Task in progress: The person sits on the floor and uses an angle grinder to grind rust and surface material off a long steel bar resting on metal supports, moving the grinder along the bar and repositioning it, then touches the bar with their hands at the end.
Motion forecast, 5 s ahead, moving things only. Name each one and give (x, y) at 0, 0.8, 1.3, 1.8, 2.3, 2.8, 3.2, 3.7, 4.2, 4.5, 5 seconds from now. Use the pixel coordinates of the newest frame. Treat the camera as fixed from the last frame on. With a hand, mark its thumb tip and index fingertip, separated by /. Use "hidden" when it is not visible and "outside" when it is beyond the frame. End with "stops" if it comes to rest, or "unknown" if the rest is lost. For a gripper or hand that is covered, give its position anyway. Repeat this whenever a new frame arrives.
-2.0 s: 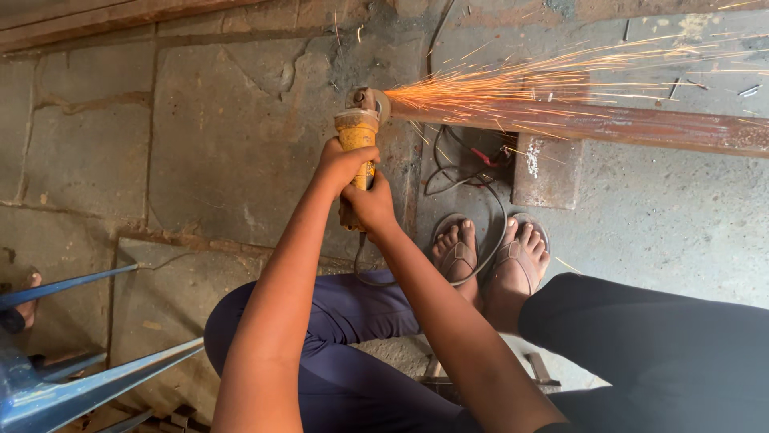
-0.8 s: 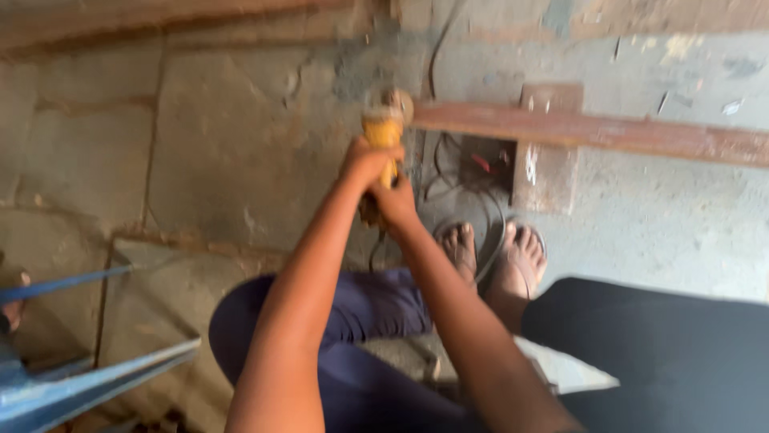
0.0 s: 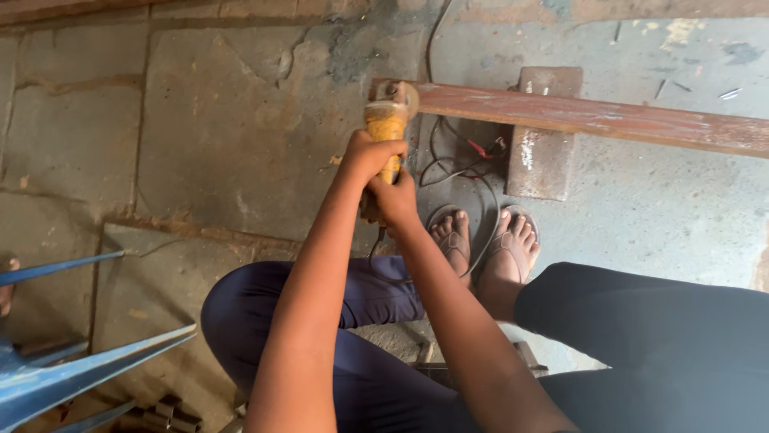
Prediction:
yellow angle grinder: (387, 132) (429, 131) (436, 134) (378, 126) (407, 128) (355, 143) (390, 82) (387, 86) (359, 143) (350, 139) (360, 140)
left hand: (402, 148)/(391, 148) (445, 149)/(434, 146) (453, 154)/(436, 148) (395, 139)/(385, 141) (421, 145)/(407, 146) (376, 149)/(357, 141) (431, 75)/(401, 51) (422, 82)/(393, 61) (361, 135)/(363, 131) (340, 129)/(350, 129) (349, 127)/(362, 134)
right hand: (367, 177)/(375, 171) (411, 171)/(415, 165) (419, 174)/(424, 167) (364, 164)/(376, 157) (390, 170)/(398, 162) (347, 200)/(374, 160) (386, 144)/(394, 114) (376, 154)/(399, 107) (347, 192)/(373, 159) (334, 184)/(368, 155) (340, 178)/(371, 158)

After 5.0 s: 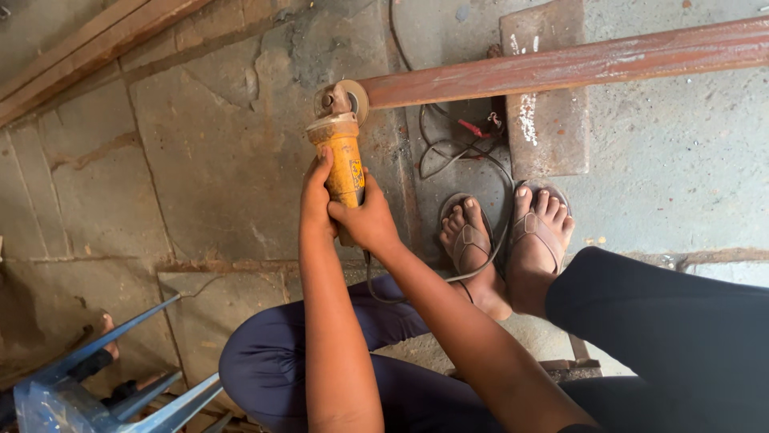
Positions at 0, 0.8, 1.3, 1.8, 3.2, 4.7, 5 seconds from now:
yellow angle grinder: (341, 154) (334, 161) (325, 159) (309, 149) (318, 143) (475, 115) (369, 147)
left hand: (323, 148)/(343, 145) (314, 153)/(337, 152) (313, 158)/(339, 161) (312, 161)/(325, 143) (326, 153)/(338, 143) (508, 125)/(482, 100) (357, 164)/(365, 140)
right hand: (329, 204)/(361, 166) (329, 210)/(364, 169) (326, 213)/(360, 166) (317, 221)/(345, 156) (324, 210)/(351, 150) (474, 180)/(486, 127) (368, 209)/(390, 154)

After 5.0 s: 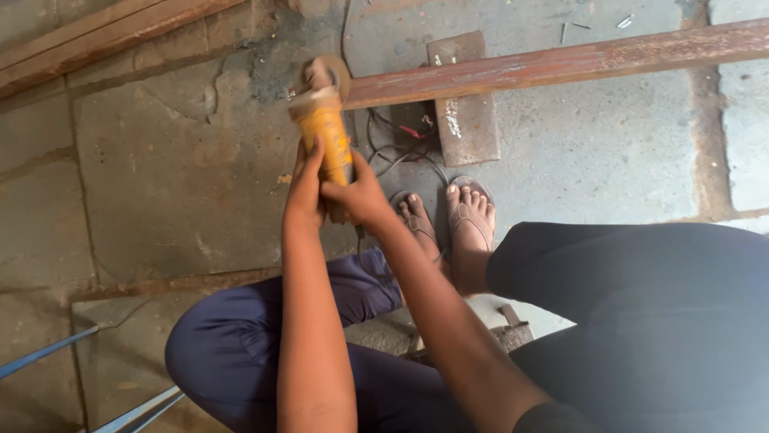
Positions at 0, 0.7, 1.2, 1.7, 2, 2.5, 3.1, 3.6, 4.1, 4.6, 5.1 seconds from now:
yellow angle grinder: (324, 132) (288, 135) (285, 136) (296, 133) (327, 128) (398, 120) (460, 111) (380, 128) (346, 137) (388, 118) (404, 110)
left hand: (314, 140)/(320, 130) (300, 138)/(280, 130) (297, 143)/(275, 133) (310, 141)/(289, 129) (339, 139)/(319, 124) (407, 131)/(391, 115) (469, 126)/(448, 112) (385, 141)/(377, 132) (355, 147)/(344, 137) (396, 130)/(382, 120) (406, 114)/(405, 116)
right hand: (323, 186)/(342, 145) (292, 166)/(285, 154) (284, 163)/(270, 160) (297, 166)/(286, 154) (326, 163)/(316, 148) (390, 158)/(384, 137) (447, 147)/(437, 128) (372, 164)/(370, 147) (349, 171)/(343, 158) (382, 156)/(376, 140) (392, 141)/(389, 131)

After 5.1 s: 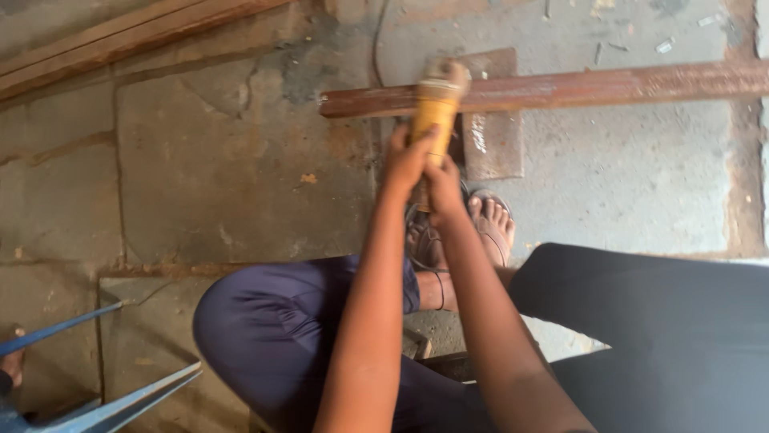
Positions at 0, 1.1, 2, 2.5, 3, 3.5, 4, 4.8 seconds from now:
yellow angle grinder: (434, 121) (437, 120) (424, 117) (495, 111) (381, 138) (527, 129) (426, 118) (335, 104)
left hand: (435, 125)/(434, 127) (443, 120)/(449, 127) (431, 114)/(435, 126) (498, 109)/(474, 98) (377, 123)/(385, 135) (527, 127)/(510, 132) (433, 119)/(435, 128) (337, 108)/(348, 119)
right hand: (419, 151)/(417, 141) (427, 160)/(432, 143) (408, 154)/(409, 136) (467, 149)/(471, 137) (355, 173)/(379, 166) (503, 153)/(510, 144) (417, 153)/(420, 142) (337, 143)/(339, 139)

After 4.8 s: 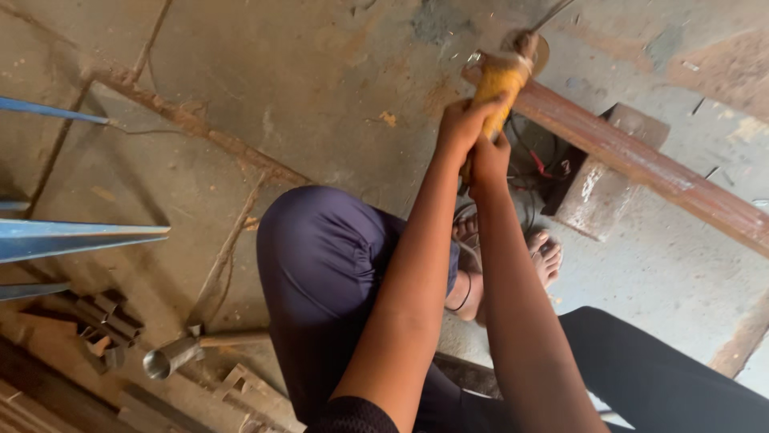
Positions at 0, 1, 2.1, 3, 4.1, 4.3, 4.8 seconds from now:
yellow angle grinder: (500, 87) (545, 131) (543, 124) (449, 102) (512, 125) (527, 134) (587, 167)
left hand: (505, 94)/(497, 108) (559, 150)/(534, 143) (549, 134)/(523, 138) (453, 106)/(450, 111) (521, 135)/(497, 138) (538, 144)/(512, 145) (598, 182)/(559, 176)
right hand: (473, 124)/(472, 120) (518, 165)/(511, 148) (512, 157)/(502, 147) (427, 139)/(430, 133) (484, 156)/(477, 151) (499, 165)/(491, 159) (553, 194)/(542, 186)

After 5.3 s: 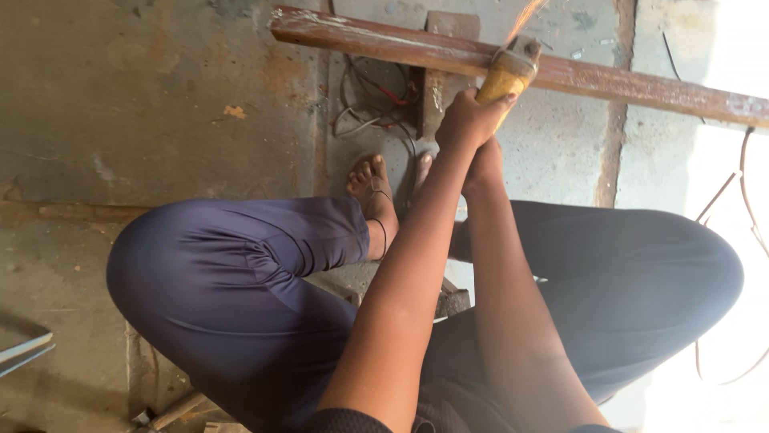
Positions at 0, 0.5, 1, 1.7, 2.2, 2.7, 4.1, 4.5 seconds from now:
yellow angle grinder: (503, 84) (388, 74) (343, 72) (433, 73) (364, 79) (401, 77) (325, 64) (325, 66)
left hand: (515, 97)/(486, 103) (399, 80)/(384, 80) (342, 72)/(345, 79) (434, 76)/(424, 83) (363, 79)/(363, 83) (402, 81)/(398, 86) (319, 66)/(323, 74) (324, 65)/(329, 76)
right hand: (478, 109)/(457, 108) (375, 105)/(373, 96) (339, 105)/(332, 106) (417, 108)/(403, 116) (359, 112)/(351, 113) (392, 108)/(380, 110) (315, 99)/(311, 107) (321, 101)/(317, 109)

